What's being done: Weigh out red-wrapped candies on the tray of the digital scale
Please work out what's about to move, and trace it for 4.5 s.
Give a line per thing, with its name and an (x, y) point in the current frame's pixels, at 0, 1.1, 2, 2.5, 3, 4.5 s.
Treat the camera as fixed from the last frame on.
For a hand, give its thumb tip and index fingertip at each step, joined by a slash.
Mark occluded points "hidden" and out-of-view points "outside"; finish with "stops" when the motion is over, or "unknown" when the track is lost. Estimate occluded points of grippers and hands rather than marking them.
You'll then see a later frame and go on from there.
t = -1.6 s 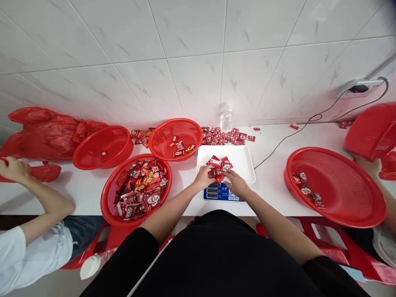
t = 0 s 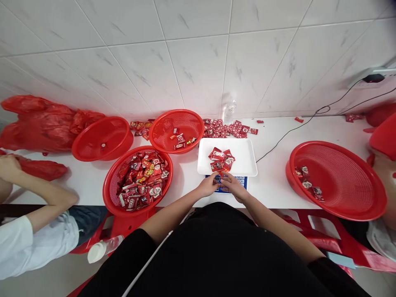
bunch of red-wrapped candies: (222, 159) (222, 159) (224, 159) (226, 158) (225, 162) (199, 179)
small orange-red candy: (221, 174) (217, 189) (240, 187) (246, 186) (244, 187) (209, 175)
left hand: (220, 185)/(221, 173) (222, 192)/(221, 192) (229, 170)/(227, 152) (230, 164)/(229, 155) (224, 153)/(224, 149) (197, 171)/(200, 173)

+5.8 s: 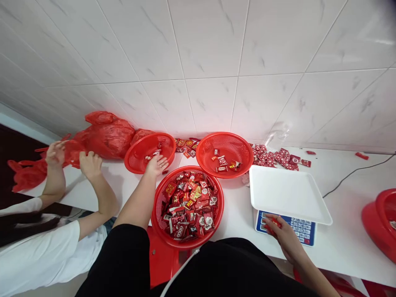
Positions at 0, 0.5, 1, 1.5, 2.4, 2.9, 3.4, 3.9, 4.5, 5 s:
small orange-red candy: (272, 224) (272, 224) (267, 218) (265, 218) (309, 226) (322, 219) (318, 200) (323, 199) stops
handful of red-wrapped candies: hidden hidden hidden hidden (197, 195) (247, 172) (290, 189) (288, 193) stops
handful of red-wrapped candies: hidden hidden hidden hidden hidden hidden hidden hidden (194, 192) (223, 182)
right hand: (266, 219)/(265, 216) (266, 221)/(265, 219) (263, 217)/(262, 215) (259, 213)/(259, 210) (296, 219)/(292, 212) (309, 211)/(302, 202) (313, 200)/(310, 188) (320, 207)/(314, 196) (322, 213)/(313, 203) (329, 213)/(320, 205)

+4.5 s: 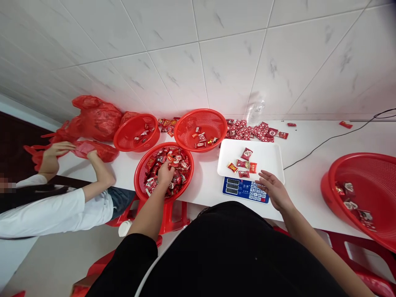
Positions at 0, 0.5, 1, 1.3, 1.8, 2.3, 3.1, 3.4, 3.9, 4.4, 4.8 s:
handful of red-wrapped candies: (170, 167) (190, 157) (241, 152) (241, 162) (241, 162) (241, 162) hidden hidden hidden hidden hidden
large plain red packet: hidden hidden (242, 145) (233, 142) (212, 170) (214, 178) (215, 186) (205, 179) (203, 181) stops
left hand: (173, 167)/(172, 162) (189, 146)/(189, 143) (242, 142)/(244, 140) (229, 137)/(229, 133) (213, 166)/(214, 163) (214, 173)/(215, 172) (222, 175)/(225, 175) (210, 169)/(214, 168) (207, 171)/(212, 171) stops
right hand: (261, 177)/(261, 171) (265, 177)/(264, 172) (279, 185)/(277, 180) (274, 183)/(271, 178) (262, 173)/(260, 165) (252, 168)/(251, 157) (235, 179)/(232, 172) (236, 172)/(235, 162) (227, 168)/(224, 159) (264, 163)/(265, 157) (263, 168)/(265, 160)

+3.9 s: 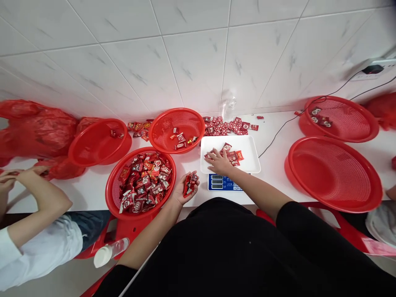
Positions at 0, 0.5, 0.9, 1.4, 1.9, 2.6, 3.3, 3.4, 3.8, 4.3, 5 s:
small orange-red candy: (239, 155) (239, 155) (239, 155) (239, 157) (199, 184) (186, 179) hidden hidden hidden hidden hidden
large plain red packet: (187, 185) (187, 186) (189, 187) (192, 189) (197, 191) (187, 184) (188, 185) (189, 186) (196, 182) (198, 183) (186, 190)
handful of dark red candies: hidden hidden hidden hidden hidden (231, 161) (226, 158) (227, 158) (287, 152) (311, 181) (311, 181)
left hand: (190, 174)/(195, 173) (190, 175)/(195, 174) (192, 176)/(197, 175) (194, 177)/(200, 176) (200, 176)/(209, 176) (190, 172)/(195, 170) (190, 174)/(194, 172) (190, 173)/(194, 172) (198, 171)/(203, 170) (199, 171)/(204, 170) (188, 179)/(192, 176)
right hand: (209, 167)/(205, 159) (242, 156)/(242, 151) (242, 161)/(243, 154) (240, 158)/(238, 152) (228, 166)/(227, 160) (232, 163)/(237, 152) (222, 159)/(223, 153) (223, 157)/(225, 152) (285, 149)/(290, 148) (260, 150)/(264, 144) (215, 160)/(215, 158)

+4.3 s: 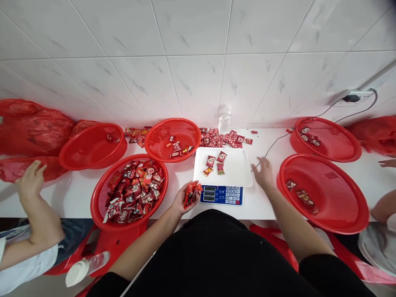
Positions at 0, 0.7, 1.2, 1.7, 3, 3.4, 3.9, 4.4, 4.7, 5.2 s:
large plain red packet: (189, 196) (176, 203) (185, 202) (196, 192) (227, 169) stops
small bunch of red-wrapped candies: (215, 163) (213, 170) (237, 167) (316, 180) hidden hidden (323, 200) stops
few red-wrapped candies: hidden hidden hidden hidden hidden (144, 183) (120, 186) (159, 172) (208, 165) (216, 167)
left hand: (193, 182)/(197, 182) (180, 190)/(184, 188) (189, 188)/(193, 187) (199, 179)/(202, 180) (158, 192)/(147, 181) (147, 188)/(148, 179) (130, 188)/(125, 181) (169, 175)/(165, 168) (210, 171)/(209, 164) (210, 169)/(209, 161)
right hand: (253, 165)/(257, 159) (210, 172)/(209, 170) (235, 161)/(236, 163) (313, 176)/(315, 178) (230, 186)/(228, 178) (227, 185)/(226, 179) (222, 185)/(220, 177) (227, 182)/(226, 177) (235, 186)/(233, 180) (237, 187)/(234, 181)

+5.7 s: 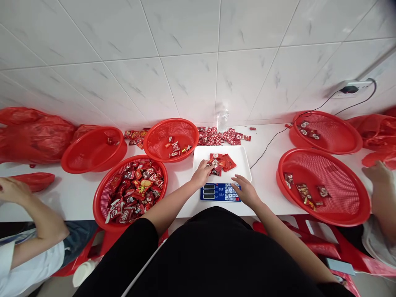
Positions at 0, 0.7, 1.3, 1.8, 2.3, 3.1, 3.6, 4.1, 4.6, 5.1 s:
red and gold packet: hidden hidden hidden (136, 177) (211, 196) (214, 201) (213, 200) (225, 198) (226, 203) (215, 200)
small orange-red candy: hidden hidden hidden hidden hidden hidden (133, 176) (208, 176) (227, 173) (227, 173)
left hand: (210, 173)/(215, 168) (155, 179)/(153, 174) (159, 185)/(156, 184) (128, 175)/(130, 171) (205, 184)/(206, 180) (154, 186)/(149, 184) (137, 178)/(136, 179) (208, 179)/(206, 181) (208, 184)/(208, 188) (210, 213)/(214, 201)
right hand: (233, 184)/(231, 179) (235, 186)/(231, 182) (229, 189)/(226, 185) (227, 190)/(224, 186) (213, 196)/(207, 192) (215, 201)/(212, 198) (215, 201)/(212, 198) (227, 199)/(223, 195) (229, 207)/(224, 203) (219, 205)/(214, 198)

